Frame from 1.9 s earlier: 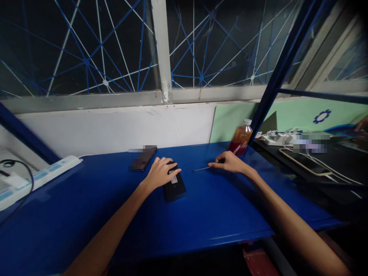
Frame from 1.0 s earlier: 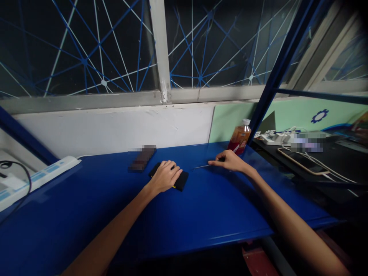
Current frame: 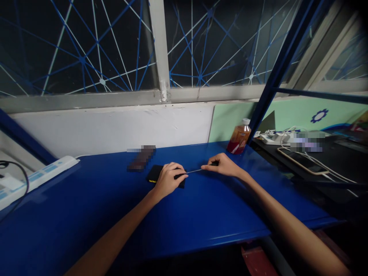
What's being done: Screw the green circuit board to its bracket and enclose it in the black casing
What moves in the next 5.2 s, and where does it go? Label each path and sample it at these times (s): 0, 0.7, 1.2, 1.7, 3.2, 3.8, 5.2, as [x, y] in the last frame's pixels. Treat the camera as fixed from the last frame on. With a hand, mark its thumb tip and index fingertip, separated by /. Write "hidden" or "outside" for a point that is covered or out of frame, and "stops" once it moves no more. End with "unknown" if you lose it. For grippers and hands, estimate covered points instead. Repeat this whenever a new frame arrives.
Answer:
left hand: [188, 175]/[188, 175] [187, 175]/[189, 176] [190, 190]/[188, 165] [189, 188]/[188, 166] [190, 184]/[187, 165] [190, 185]/[187, 166] [189, 187]/[187, 168]
right hand: [203, 167]/[212, 172] [203, 169]/[211, 171] [205, 166]/[214, 169] [204, 165]/[214, 169] [207, 163]/[208, 165] [207, 168]/[209, 168] [204, 170]/[206, 169]

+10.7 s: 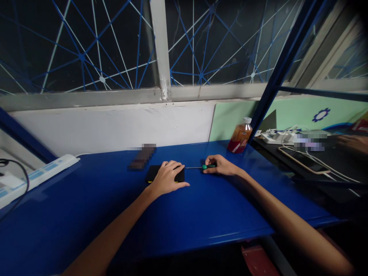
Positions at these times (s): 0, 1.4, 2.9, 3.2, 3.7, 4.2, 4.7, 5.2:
right hand: [204, 172]/[206, 167] [206, 171]/[207, 165] [206, 166]/[207, 168] [205, 165]/[206, 169] [207, 170]/[205, 163] [206, 164]/[208, 169] [205, 169]/[207, 169] [205, 167]/[210, 172]

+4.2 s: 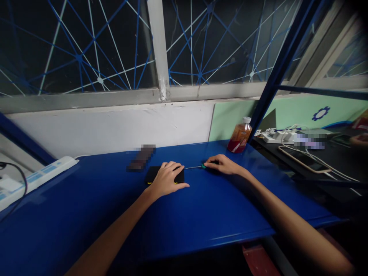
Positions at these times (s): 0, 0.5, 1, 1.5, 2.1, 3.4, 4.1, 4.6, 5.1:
left hand: [189, 186]/[186, 168] [189, 186]/[186, 168] [189, 186]/[187, 168] [189, 186]/[187, 168] [189, 186]/[187, 168] [188, 178]/[188, 172] [186, 176]/[185, 176] stops
right hand: [205, 165]/[208, 170] [205, 170]/[207, 170] [204, 168]/[209, 173] [204, 173]/[207, 167] [202, 167]/[208, 173] stops

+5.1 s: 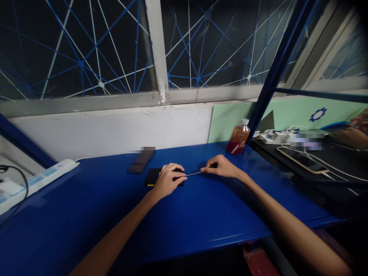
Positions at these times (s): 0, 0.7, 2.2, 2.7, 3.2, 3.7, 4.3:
left hand: [187, 178]/[188, 178] [189, 188]/[188, 170] [184, 179]/[183, 164] [185, 181]/[184, 167] [186, 183]/[185, 170] stops
right hand: [203, 170]/[209, 174] [203, 169]/[209, 173] [204, 172]/[208, 170] [206, 170]/[207, 171] [206, 176]/[208, 176] [206, 180]/[207, 173] [203, 178]/[204, 172]

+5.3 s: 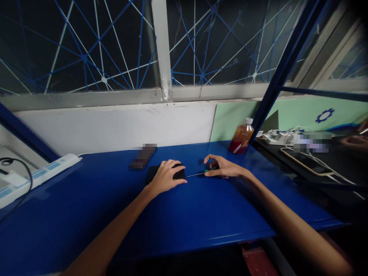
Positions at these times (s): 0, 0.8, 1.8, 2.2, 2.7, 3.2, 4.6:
right hand: [207, 176]/[204, 166] [207, 177]/[206, 168] [207, 179]/[208, 175] [205, 171]/[211, 178] [206, 177]/[211, 178] [207, 181]/[207, 172] [203, 177]/[208, 177]

